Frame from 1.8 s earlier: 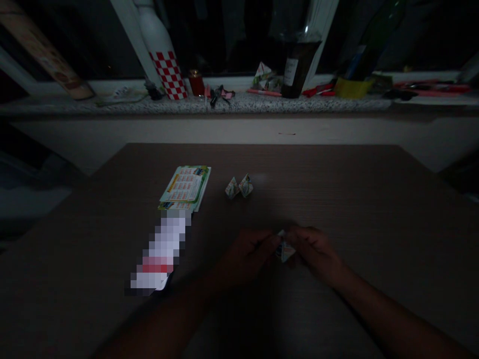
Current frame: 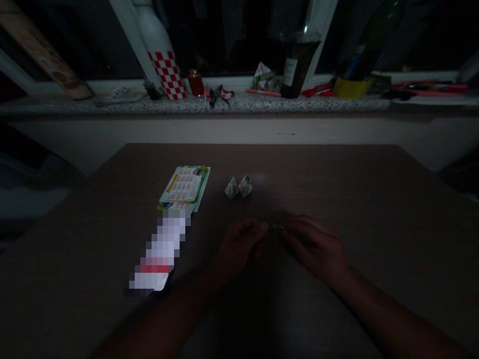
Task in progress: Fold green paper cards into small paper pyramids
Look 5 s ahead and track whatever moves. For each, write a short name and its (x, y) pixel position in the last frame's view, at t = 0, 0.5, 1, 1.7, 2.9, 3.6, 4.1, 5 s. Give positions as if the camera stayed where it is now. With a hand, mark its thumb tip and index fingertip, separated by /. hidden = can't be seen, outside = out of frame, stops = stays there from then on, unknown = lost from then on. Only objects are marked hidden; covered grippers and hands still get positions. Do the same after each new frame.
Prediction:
folded green paper piece: (274, 226) (278, 242) (278, 249) (293, 234) (290, 250) (287, 245) (281, 241) (279, 244)
left hand: (269, 224)/(262, 242) (274, 236)/(274, 239) (273, 237)/(272, 240) (277, 240)/(276, 243) (283, 244)/(284, 251) (285, 243)/(282, 249) (280, 238)/(276, 247) (281, 240)/(279, 245)
right hand: (286, 236)/(278, 229) (282, 236)/(280, 240) (279, 235)/(280, 244) (300, 214)/(297, 220) (286, 224)/(283, 226) (286, 224)/(283, 223) (283, 237)/(290, 258) (281, 238)/(291, 260)

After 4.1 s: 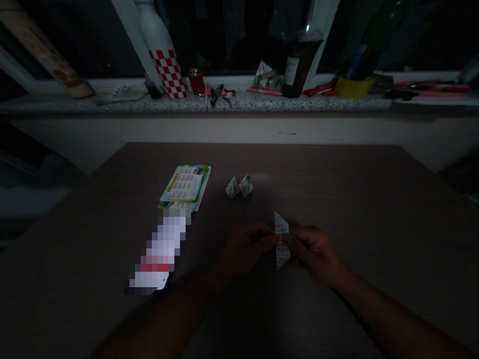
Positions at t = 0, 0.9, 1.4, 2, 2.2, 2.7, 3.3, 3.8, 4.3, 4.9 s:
folded green paper piece: (281, 240) (280, 243) (279, 246) (277, 249) (275, 240) (279, 235) (276, 225) (275, 220) (270, 217) (265, 232)
left hand: (281, 238)/(277, 247) (281, 239)/(280, 245) (280, 242)/(279, 251) (279, 242)/(276, 250) (278, 236)/(276, 243) (278, 236)/(276, 249) (274, 229)/(273, 242) (273, 226)/(274, 237) (269, 223)/(270, 231) (272, 235)/(276, 233)
right hand: (283, 236)/(290, 258) (282, 237)/(291, 260) (282, 234)/(288, 253) (280, 233)/(282, 243) (282, 233)/(283, 242) (280, 239)/(287, 257) (273, 242)/(285, 256) (270, 242)/(277, 255) (275, 237)/(280, 248) (281, 236)/(276, 232)

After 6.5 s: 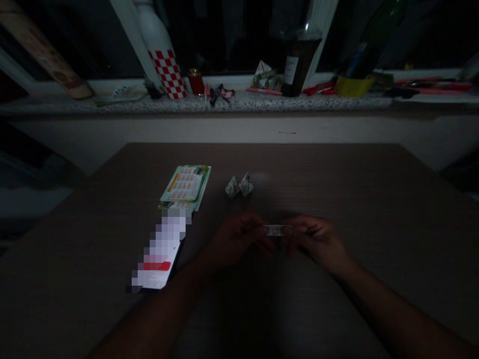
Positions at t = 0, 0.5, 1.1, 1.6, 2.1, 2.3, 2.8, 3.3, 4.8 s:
folded green paper piece: (274, 230) (273, 226) (271, 227) (275, 216) (277, 217) (272, 224) (266, 226) (267, 227) (258, 223)
left hand: (269, 230)/(269, 232) (273, 229)/(275, 233) (272, 234)/(268, 224) (273, 227)/(275, 223) (274, 228)/(276, 226) (270, 229)/(272, 229) (262, 224)/(265, 233) (265, 224)/(268, 228) (256, 220)/(254, 228)
right hand: (285, 232)/(281, 230) (282, 229)/(278, 227) (276, 228)/(281, 236) (275, 224)/(278, 229) (274, 225)/(278, 233) (272, 225)/(278, 234) (268, 225)/(267, 229) (269, 225)/(265, 229) (261, 228)/(254, 224)

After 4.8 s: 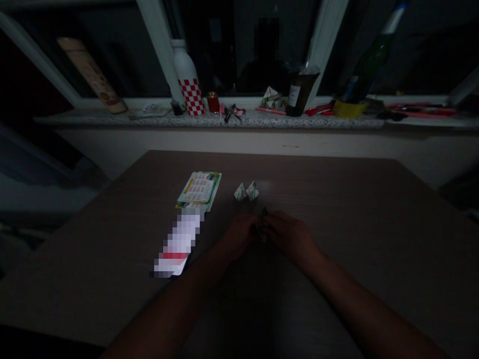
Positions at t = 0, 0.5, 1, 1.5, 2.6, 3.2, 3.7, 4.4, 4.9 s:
folded green paper piece: (263, 223) (244, 187) (237, 190) (236, 191) (240, 191) (241, 189) (241, 191) stops
left hand: (261, 220)/(260, 227) (232, 193)/(235, 197) (235, 190)/(240, 190) (236, 191)/(244, 192) (232, 194)/(226, 199) (238, 195)/(233, 193) (236, 192)/(236, 195) (224, 192)/(220, 192) (208, 199)/(205, 200)
right hand: (266, 228)/(259, 224) (247, 193)/(249, 194) (237, 192)/(237, 187) (235, 191)/(235, 186) (259, 196)/(255, 198) (245, 192)/(246, 194) (247, 194)/(246, 195) (260, 187)/(258, 191) (263, 198)/(260, 199)

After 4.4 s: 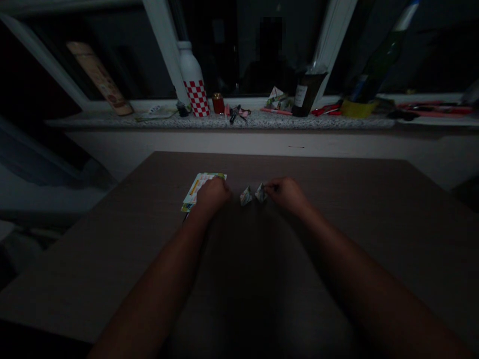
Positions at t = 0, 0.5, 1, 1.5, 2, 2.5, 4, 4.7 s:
green printed paper card: (199, 185) (211, 184) (213, 185) (281, 198) (304, 220) (300, 219) (293, 218) (292, 218)
left hand: (230, 194)/(226, 193) (214, 201)/(211, 201) (214, 198)/(212, 200) (275, 220)/(270, 223) (281, 225)/(272, 216) (286, 228)/(280, 223) (280, 226)/(262, 225) (279, 226)/(262, 226)
right hand: (267, 189)/(265, 192) (270, 200)/(267, 201) (271, 203)/(267, 202) (272, 234)/(274, 201) (288, 225)/(288, 216) (285, 225)/(287, 220) (290, 224)/(287, 222) (290, 224)/(288, 223)

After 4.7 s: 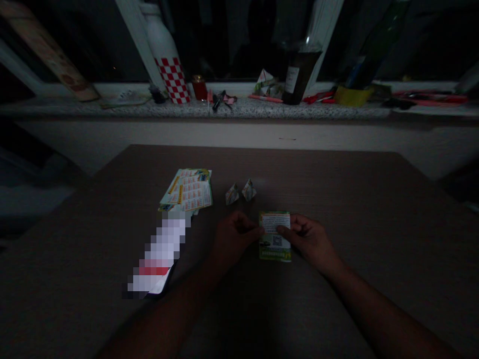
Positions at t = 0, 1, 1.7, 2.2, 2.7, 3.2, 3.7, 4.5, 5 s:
green printed paper card: (275, 236) (275, 236) (272, 234) (264, 235) (264, 236) (263, 235) (263, 236) (269, 224) (280, 226)
left hand: (265, 230)/(247, 230) (265, 230)/(250, 229) (261, 228)/(248, 226) (253, 228)/(246, 227) (251, 228)/(247, 228) (250, 228)/(247, 227) (251, 228)/(247, 227) (256, 220)/(243, 222) (264, 237)/(258, 244)
right hand: (278, 228)/(276, 226) (279, 228)/(276, 225) (278, 231)/(277, 222) (280, 228)/(282, 216) (274, 235)/(271, 225) (276, 241)/(275, 230) (279, 253)/(274, 221) (281, 228)/(280, 222) (296, 216)/(291, 222)

